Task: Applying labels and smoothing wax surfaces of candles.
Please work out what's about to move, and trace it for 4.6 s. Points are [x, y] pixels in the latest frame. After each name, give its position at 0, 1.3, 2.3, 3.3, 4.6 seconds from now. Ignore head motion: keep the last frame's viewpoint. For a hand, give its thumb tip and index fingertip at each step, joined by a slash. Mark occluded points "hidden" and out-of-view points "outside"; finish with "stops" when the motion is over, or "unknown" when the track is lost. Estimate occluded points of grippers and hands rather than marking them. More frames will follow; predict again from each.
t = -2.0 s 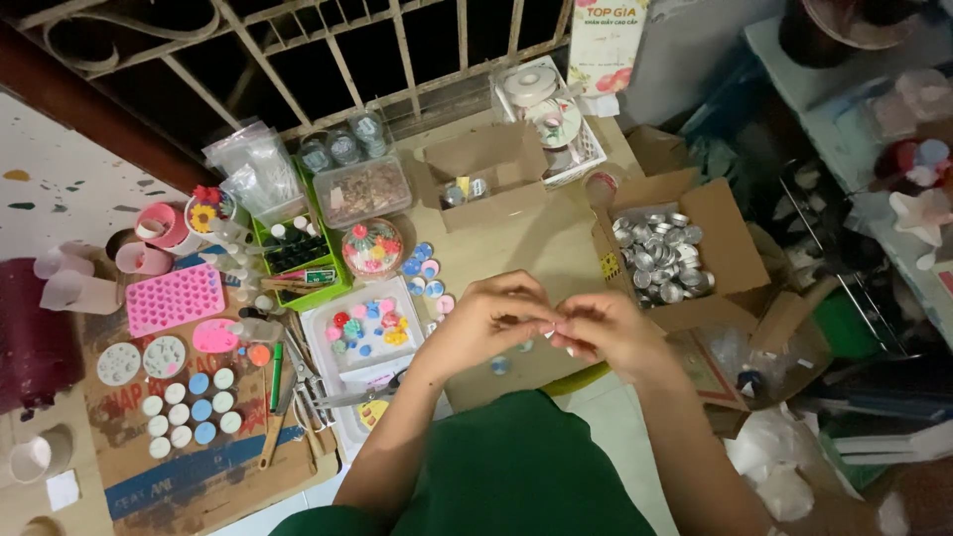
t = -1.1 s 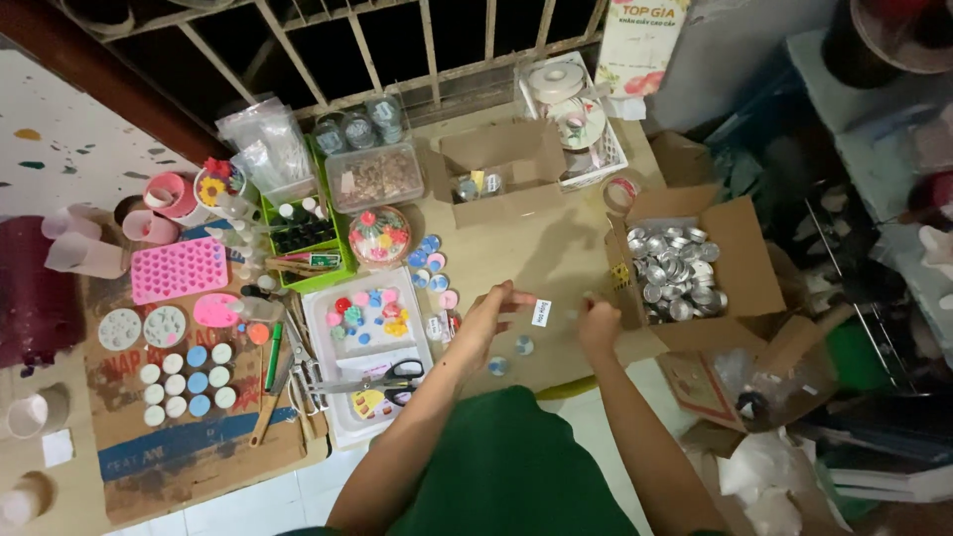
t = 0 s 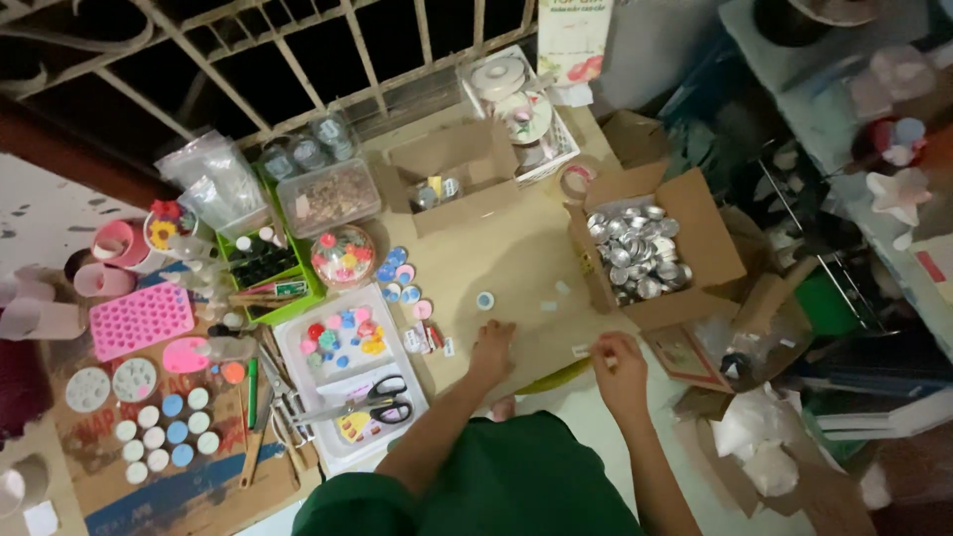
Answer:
white printed label reading Hoa Nắng: [582, 350] [550, 337] [559, 327] [550, 333] [553, 323]
left hand: [507, 361]/[509, 328] [523, 322]/[557, 296] [530, 330]/[549, 299] [540, 329]/[553, 299] [543, 339]/[556, 297]
right hand: [592, 348]/[594, 350] [566, 342]/[573, 344] [540, 342]/[568, 310] [558, 322]/[565, 301] [549, 348]/[560, 333]

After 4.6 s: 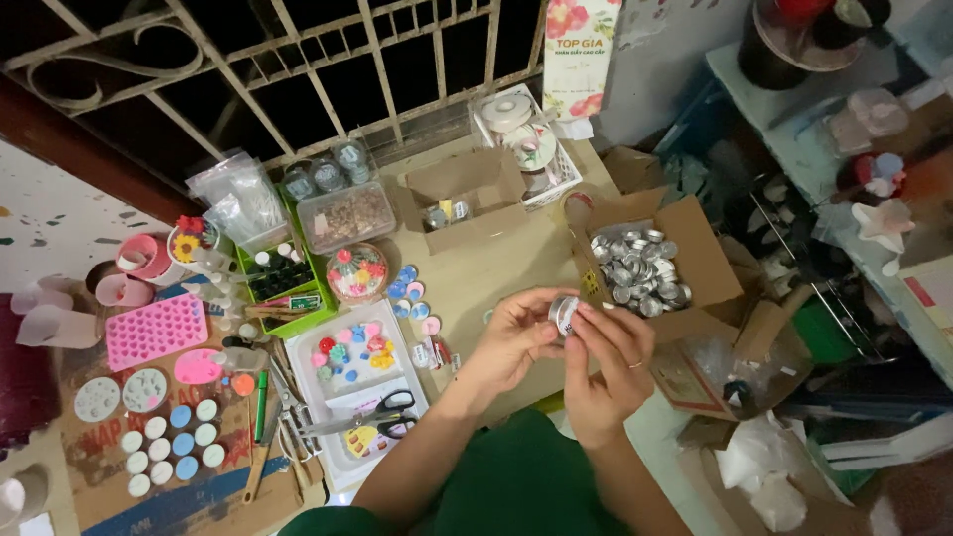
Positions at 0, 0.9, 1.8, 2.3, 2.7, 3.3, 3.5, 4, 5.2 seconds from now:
white printed label reading Hoa Nắng: [566, 314] [565, 293] hidden hidden hidden hidden hidden hidden hidden
tealight candle in metal cup: [564, 313] [561, 292] [510, 324] stops
small white printed label: hidden hidden hidden hidden [423, 366] [350, 357] [311, 365] [314, 330] [557, 276]
black-handled scissors: [375, 417] [375, 417] [375, 417] [375, 417] [375, 417] [375, 417] [394, 417] [436, 400] [585, 371]
left hand: [556, 331]/[567, 294] [554, 299]/[552, 277] [450, 330]/[451, 333] [397, 376]/[395, 373] [431, 360]/[428, 356] [353, 355]/[350, 351] [309, 361]/[310, 358] [307, 336]/[289, 319] [551, 280]/[534, 248]
right hand: [564, 335]/[574, 319] [563, 312]/[576, 286] [542, 392]/[541, 386] [458, 360]/[458, 350] [461, 354]/[463, 349] [403, 384]/[403, 382] [412, 408]/[410, 398] [440, 406]/[441, 395] [582, 408]/[575, 413]

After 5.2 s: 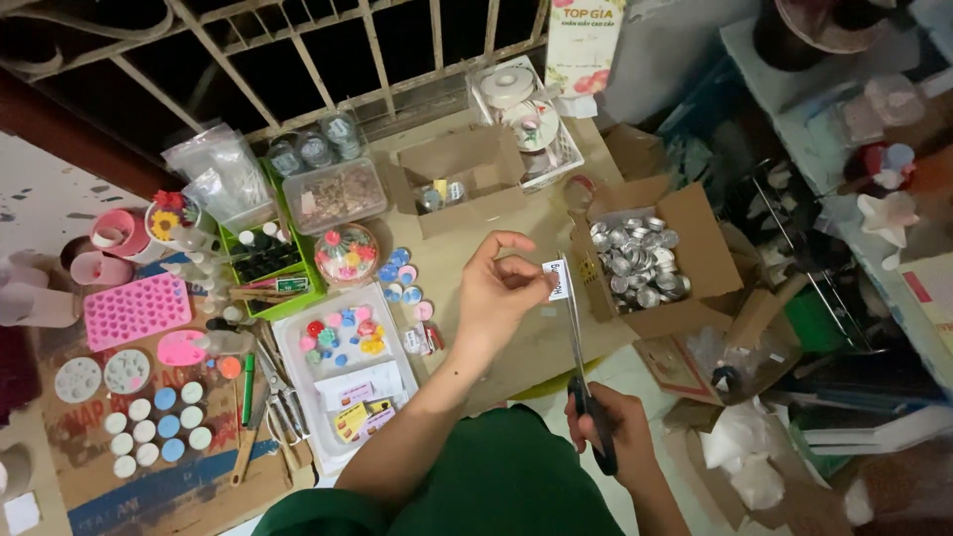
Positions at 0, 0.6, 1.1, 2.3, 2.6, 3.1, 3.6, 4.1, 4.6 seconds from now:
small white printed label: [555, 280] [571, 282] [581, 278] [494, 272] [338, 288] [267, 330] [422, 337] [498, 339] [516, 339]
black-handled scissors: [582, 384] [596, 394] [589, 397] [514, 368] [409, 411] [385, 424] [348, 422] stops
left hand: [550, 285]/[532, 250] [564, 287]/[562, 254] [565, 280]/[556, 278] [495, 280]/[492, 267] [346, 294]/[350, 289] [267, 333]/[267, 324] [425, 347]/[418, 325] [506, 356]/[506, 333] [518, 355]/[519, 318]
right hand: [577, 417]/[568, 417] [584, 416]/[580, 425] [577, 416]/[559, 414] [518, 384]/[526, 378] [424, 420]/[431, 402] [398, 436]/[405, 417] [457, 329]/[451, 327] [524, 349]/[518, 348] [541, 357]/[537, 351]

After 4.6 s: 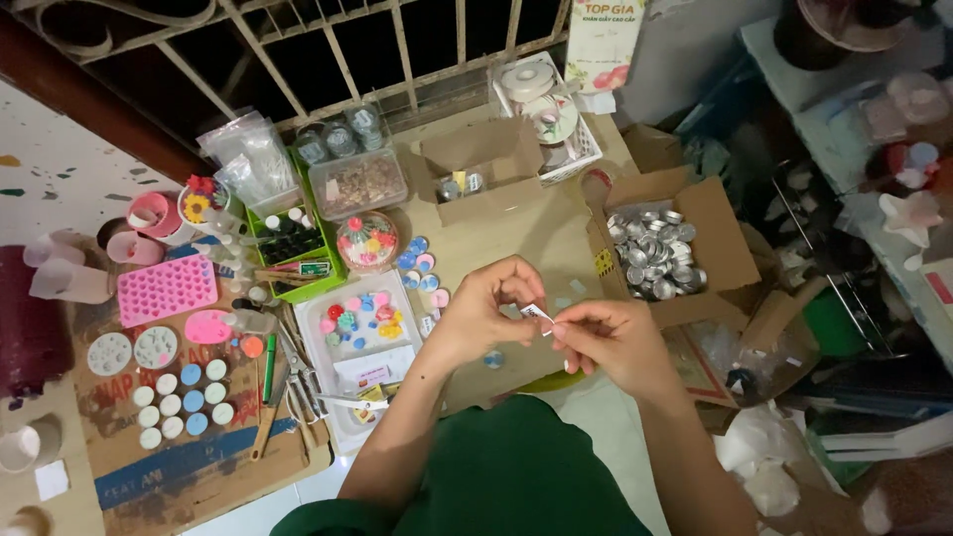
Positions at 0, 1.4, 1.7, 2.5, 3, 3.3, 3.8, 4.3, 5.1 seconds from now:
small white printed label: [536, 314] [553, 310] [557, 317] [547, 316] [548, 317] [544, 311] [545, 320] [546, 324] hidden
left hand: [538, 329]/[540, 294] [561, 317]/[551, 302] [563, 332]/[566, 316] [563, 327]/[566, 322] [561, 326]/[565, 322] [558, 321]/[561, 316] [556, 332]/[560, 329] [559, 332]/[564, 332] [571, 338]/[573, 336]
right hand: [560, 332]/[556, 326] [575, 322]/[571, 317] [585, 335]/[579, 333] [578, 340]/[577, 333] [580, 322]/[580, 325] [578, 325]/[578, 326] [585, 329]/[582, 333] [583, 330]/[581, 341] [576, 334]/[573, 336]

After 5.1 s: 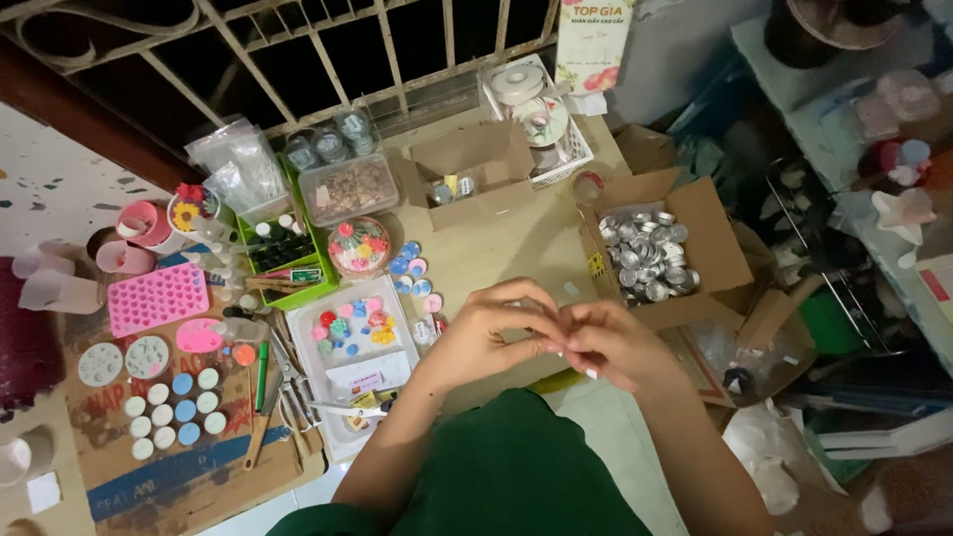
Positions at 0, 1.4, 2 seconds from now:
small white printed label: hidden [533, 303] [583, 317]
blue tealight candle in metal cup: [490, 366] [490, 366] [481, 347]
left hand: [558, 346]/[559, 344] [509, 293]/[514, 299] [491, 354]/[485, 336]
right hand: [566, 340]/[563, 342] [540, 302]/[545, 300] [591, 323]/[596, 321]

